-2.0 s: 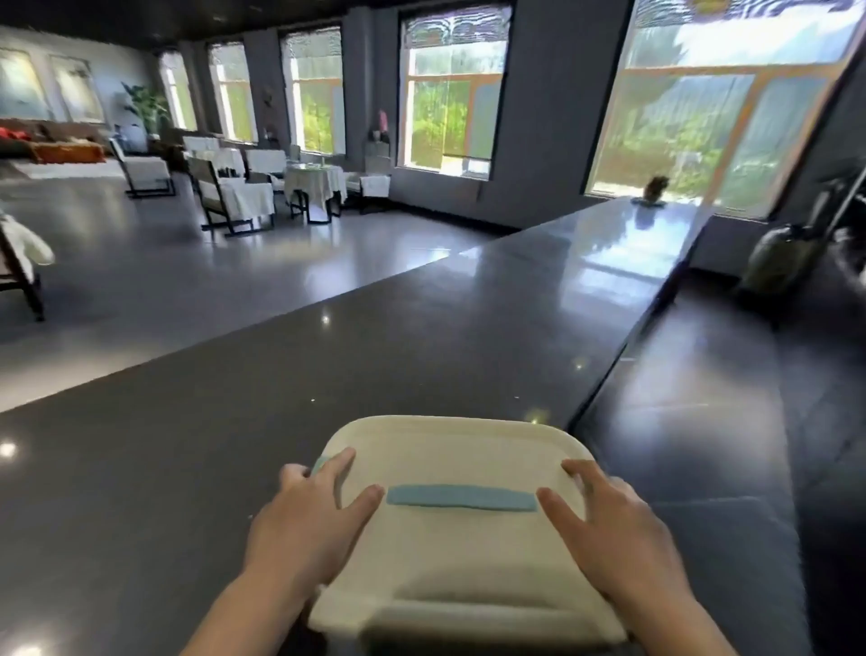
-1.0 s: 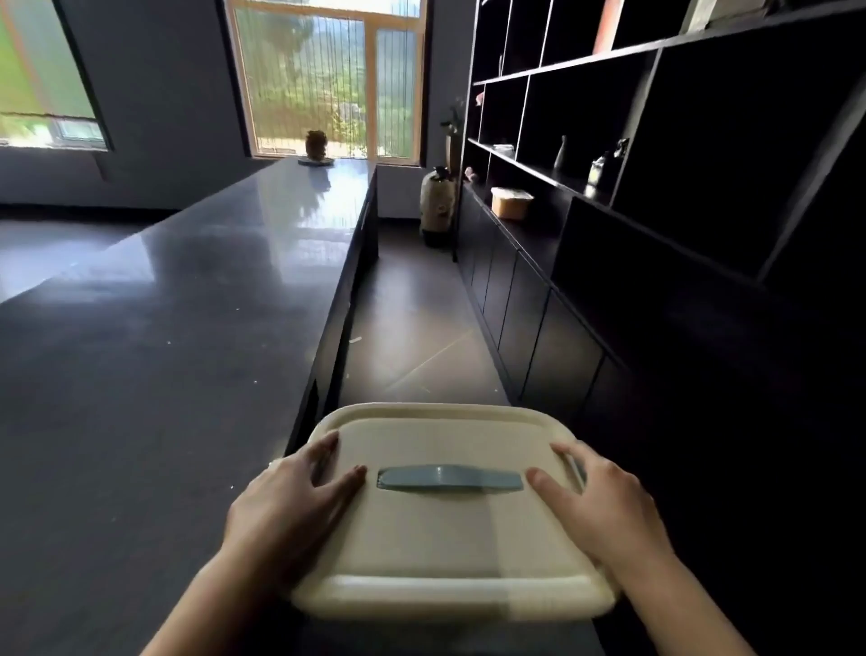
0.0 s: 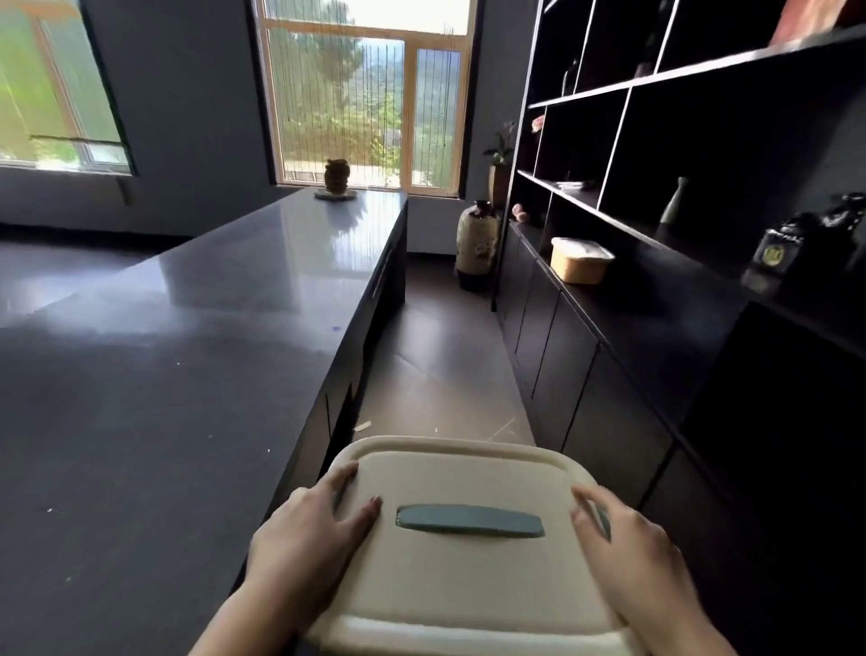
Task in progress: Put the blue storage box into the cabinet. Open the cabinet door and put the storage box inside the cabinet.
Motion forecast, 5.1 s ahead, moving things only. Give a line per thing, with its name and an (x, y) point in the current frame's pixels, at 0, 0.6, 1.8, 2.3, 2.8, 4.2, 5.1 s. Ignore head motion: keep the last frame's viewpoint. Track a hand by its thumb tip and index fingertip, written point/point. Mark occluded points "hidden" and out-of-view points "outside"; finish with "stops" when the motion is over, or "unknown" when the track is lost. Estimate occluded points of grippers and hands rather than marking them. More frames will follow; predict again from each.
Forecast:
blue storage box with cream lid: (468, 541) (506, 347) (569, 276) (603, 293) (609, 285) (611, 278) (611, 278)
dark right-hinged cabinet door: (564, 372) (564, 372) (564, 372) (564, 372) (564, 372) (564, 372) (562, 292)
left hand: (378, 490)/(359, 450) (462, 316)/(449, 304) (549, 250)/(550, 245) (591, 270)/(594, 267) (593, 266)/(601, 268) (544, 281)/(556, 278) (538, 301)/(555, 297)
right hand: (571, 503)/(570, 481) (565, 330)/(565, 327) (609, 270)/(613, 271) (624, 289)/(639, 291) (631, 282)/(639, 290) (559, 276)/(574, 269) (542, 290)/(563, 288)

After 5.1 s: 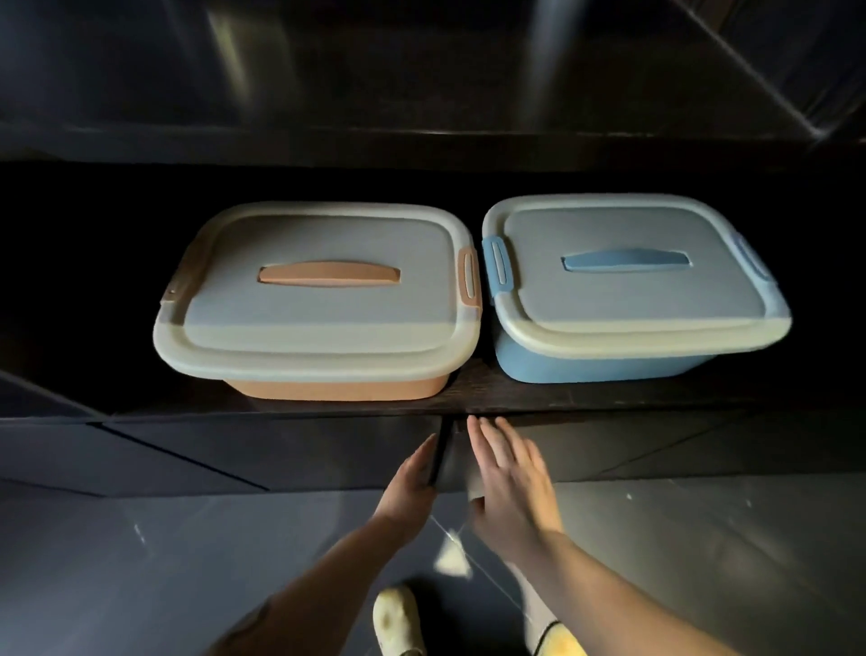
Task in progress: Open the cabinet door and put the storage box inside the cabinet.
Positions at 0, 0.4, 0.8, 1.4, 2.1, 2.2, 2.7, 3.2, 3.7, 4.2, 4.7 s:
dark right-hinged cabinet door: (575, 444) (606, 455) (623, 503) (687, 537) (667, 465) stops
dark left-hinged cabinet door: (304, 453) (304, 453) (304, 453) (304, 453) (304, 453) (304, 453) (316, 451) (312, 466) (255, 558) (120, 634) outside
left hand: (428, 490)/(445, 436) (465, 515)/(466, 502) outside outside (421, 553)/(421, 493) (407, 526)/(405, 466) (441, 464)/(419, 412) (436, 471)/(413, 441) outside/(300, 638) outside outside
right hand: (463, 488)/(473, 413) (475, 533)/(497, 525) outside outside (503, 573)/(492, 514) (474, 536)/(478, 471) (449, 465)/(445, 419) (460, 450)/(468, 471) outside outside outside

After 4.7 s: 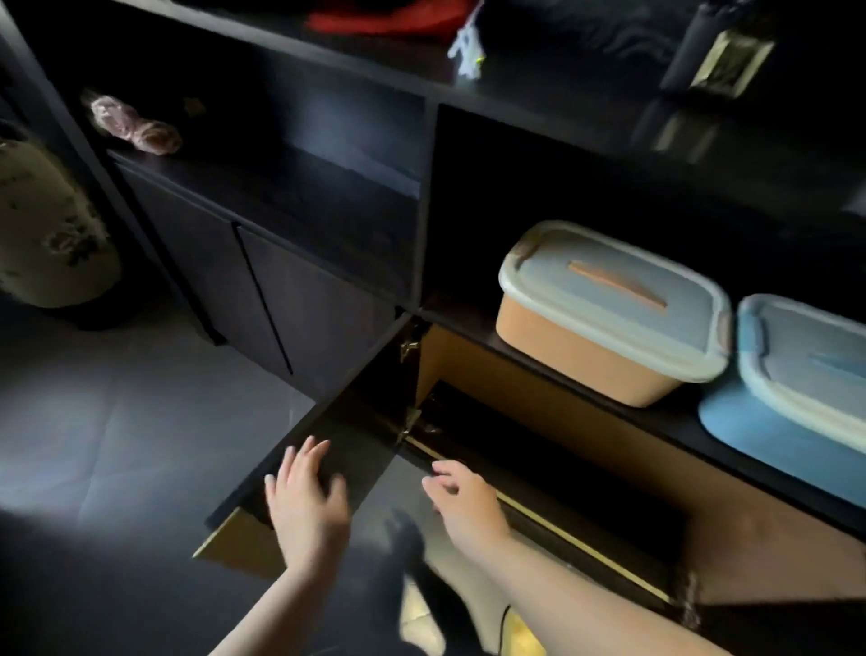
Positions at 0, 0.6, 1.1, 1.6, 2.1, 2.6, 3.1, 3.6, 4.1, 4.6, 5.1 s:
orange storage box with cream lid: (612, 311) (608, 312) (588, 327) (558, 377) (466, 478) (494, 506) (508, 468) (504, 445) (501, 436) (494, 433) (494, 433)
dark left-hinged cabinet door: (325, 446) (290, 435) stops
left hand: (332, 479)/(329, 447) (562, 276)/(541, 241) (529, 297)/(488, 255) (483, 350)/(452, 315) (399, 468)/(385, 448) (442, 499)/(427, 479) (461, 459)/(455, 448) (473, 456)/(476, 435) (470, 461)/(468, 438) (463, 470)/(459, 449) (662, 372)/(670, 350)
right hand: (426, 477)/(429, 462) (693, 347)/(716, 348) (665, 378)/(704, 368) (653, 392)/(705, 380) (539, 483)/(572, 458) (540, 515)/(558, 495) (529, 484)/(557, 481) (492, 479)/(500, 447) (498, 447)/(495, 424) (498, 465)/(501, 443) (741, 432)/(730, 401)

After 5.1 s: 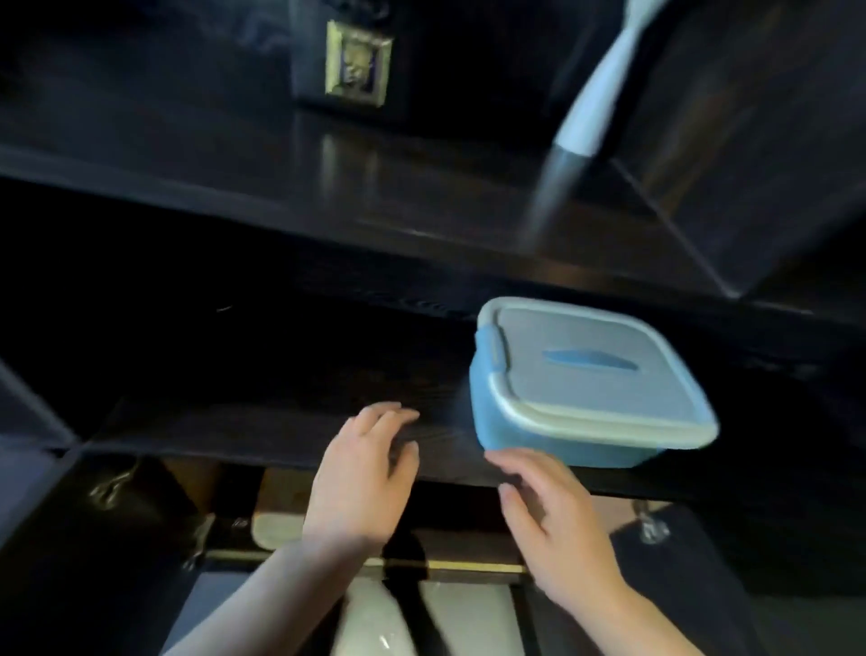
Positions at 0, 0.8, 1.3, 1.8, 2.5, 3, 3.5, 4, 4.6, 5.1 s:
blue storage box with cream lid: (589, 383) (537, 384) (520, 506) outside (473, 543) (459, 536) (453, 512) (460, 514) stops
dark left-hinged cabinet door: (101, 561) (101, 561) (101, 561) (101, 561) (101, 561) (101, 561) (101, 561) (101, 561) outside (194, 594)
left hand: (413, 443)/(417, 409) (528, 374)/(489, 331) (468, 559)/(422, 493) outside (431, 585)/(408, 538) (444, 575)/(430, 548) (432, 554)/(426, 528) outside/(237, 637) outside outside
right hand: (502, 488)/(484, 456) (654, 370)/(671, 353) (663, 519)/(699, 469) (535, 644)/(549, 583) (502, 557)/(515, 516) (460, 590)/(450, 549) (460, 554)/(446, 523) (344, 625)/(314, 592) outside outside

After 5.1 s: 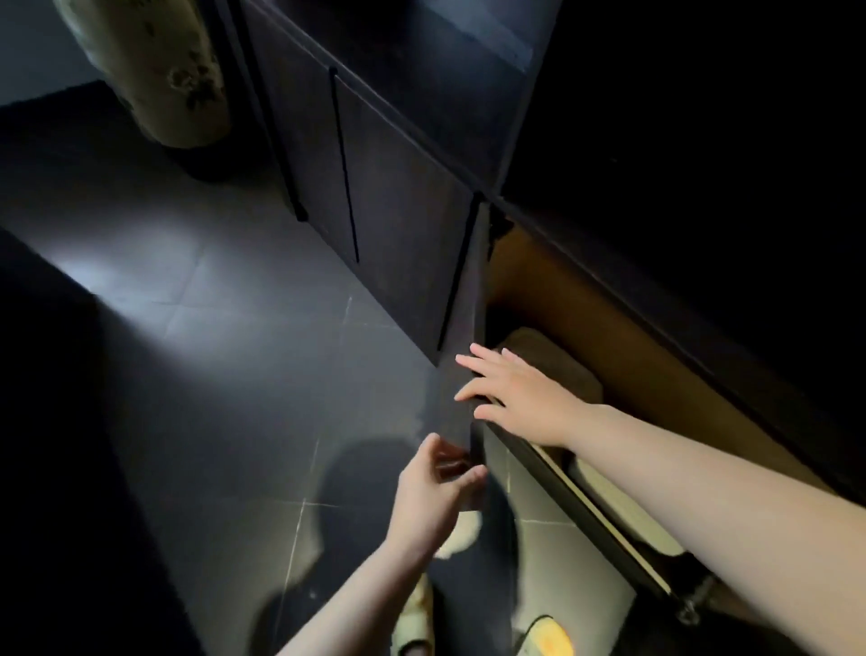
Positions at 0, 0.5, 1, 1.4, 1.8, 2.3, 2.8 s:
dark right-hinged cabinet door: outside outside outside outside outside (745, 633) (738, 601)
dark left-hinged cabinet door: (463, 352) (493, 350) (495, 350) (495, 350) (495, 350) (495, 350) (494, 340)
left hand: (482, 476)/(461, 466) (650, 431)/(627, 412) outside outside outside (702, 522)/(689, 510) (702, 424)/(681, 448)
right hand: (472, 405)/(452, 393) (676, 422)/(655, 385) outside outside outside (736, 559)/(761, 536) (721, 506)/(803, 480)

